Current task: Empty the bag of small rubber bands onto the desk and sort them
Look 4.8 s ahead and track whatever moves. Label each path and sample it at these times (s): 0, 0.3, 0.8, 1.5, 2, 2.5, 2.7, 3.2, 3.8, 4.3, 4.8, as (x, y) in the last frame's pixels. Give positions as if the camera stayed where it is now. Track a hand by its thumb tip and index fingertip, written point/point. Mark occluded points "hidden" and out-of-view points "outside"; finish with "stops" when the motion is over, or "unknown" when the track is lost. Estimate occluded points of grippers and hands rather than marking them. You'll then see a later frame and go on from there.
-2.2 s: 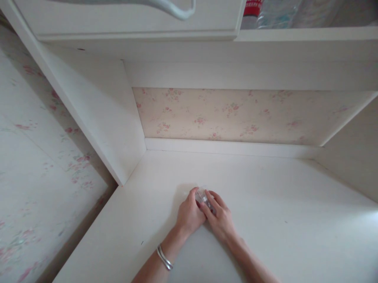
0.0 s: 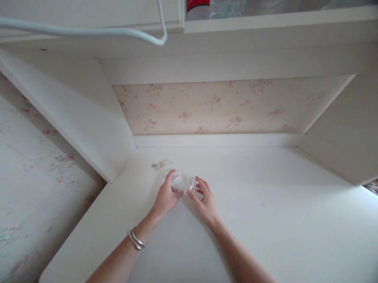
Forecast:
small clear plastic box: (184, 182) (187, 185) (185, 188) (185, 192) (185, 200) (182, 192) (184, 196) (258, 185) (265, 185) (260, 184) (260, 184)
left hand: (183, 189)/(175, 170) (188, 196)/(183, 176) (191, 202)/(183, 180) (191, 201)/(187, 181) (182, 187)/(187, 188) (188, 197)/(183, 180) (188, 200)/(184, 181) (190, 201)/(193, 195) (191, 200)/(193, 197) stops
right hand: (190, 192)/(195, 178) (188, 193)/(194, 178) (184, 198)/(190, 182) (196, 187)/(195, 182) (195, 187)/(193, 190) (192, 192)/(193, 183) (197, 194)/(196, 185) (262, 181)/(260, 179) (274, 181)/(273, 179) (183, 188)/(182, 189) (184, 190)/(182, 192)

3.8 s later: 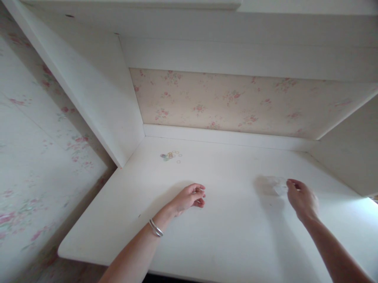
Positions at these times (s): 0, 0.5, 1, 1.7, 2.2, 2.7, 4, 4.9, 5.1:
right hand: (286, 183)/(284, 181) (197, 180)/(194, 181) (196, 182)/(193, 184) stops

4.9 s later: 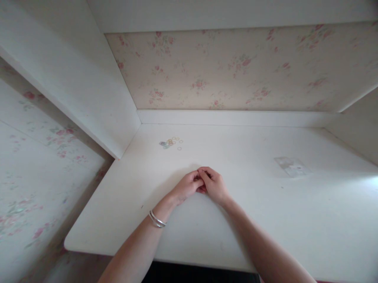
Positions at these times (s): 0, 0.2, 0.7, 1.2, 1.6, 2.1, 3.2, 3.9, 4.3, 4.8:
pile of small colored rubber bands: (170, 143) (170, 143) (170, 143) (170, 143) (170, 143) (173, 141) (204, 164) stops
left hand: (208, 181)/(210, 179) (207, 181)/(210, 179) (208, 181)/(210, 179) (208, 181)/(210, 179) (202, 173)/(201, 174) (179, 142)/(174, 136) (194, 164)/(195, 164) (199, 174)/(201, 176) (197, 178)/(198, 181) (190, 179)/(192, 182)
right hand: (201, 171)/(197, 173) (201, 171)/(197, 173) (201, 171)/(197, 173) (201, 171)/(197, 173) (210, 172)/(206, 173) (226, 174)/(219, 175) (228, 171)/(221, 172) (210, 171)/(205, 167) (213, 171)/(209, 171) (211, 174)/(209, 174)

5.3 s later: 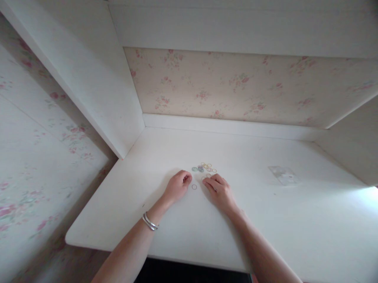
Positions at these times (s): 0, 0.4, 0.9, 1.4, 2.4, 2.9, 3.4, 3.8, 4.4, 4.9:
left hand: (191, 177)/(192, 179) (191, 178)/(192, 180) (196, 179)/(198, 181) (211, 178)/(212, 180) (196, 187)/(198, 189) (196, 188)/(198, 188) (191, 184)/(196, 182) (190, 184)/(196, 183) (193, 185)/(197, 185) (200, 179)/(202, 180)
right hand: (206, 183)/(202, 182) (197, 188)/(194, 189) (221, 176)/(217, 177) (218, 180)/(214, 180) (217, 179)/(214, 180) (208, 182)/(203, 184) (202, 186)/(198, 187) (199, 186)/(195, 187) (202, 188)/(200, 187) (215, 181)/(212, 183)

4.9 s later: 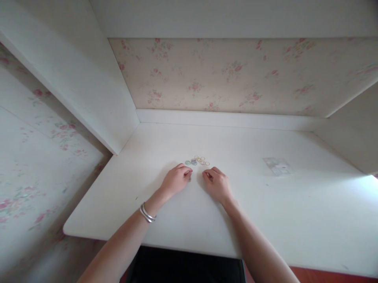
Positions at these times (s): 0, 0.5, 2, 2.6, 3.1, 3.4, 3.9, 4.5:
small yellow rubber band: hidden hidden hidden (206, 163) (206, 163) (206, 163) (210, 164) (192, 175)
left hand: (191, 172)/(193, 173) (205, 165)/(205, 166) (189, 181)/(190, 181) (188, 182)/(188, 175) (188, 182)/(188, 177) (188, 182)/(188, 177) (189, 180)/(188, 177) (186, 181)/(187, 173)
right hand: (206, 174)/(203, 175) (214, 169)/(211, 172) (204, 171)/(202, 172) (192, 177)/(189, 178) (191, 180)/(187, 180) (206, 171)/(203, 166) (211, 171)/(207, 172) (196, 177)/(193, 179)

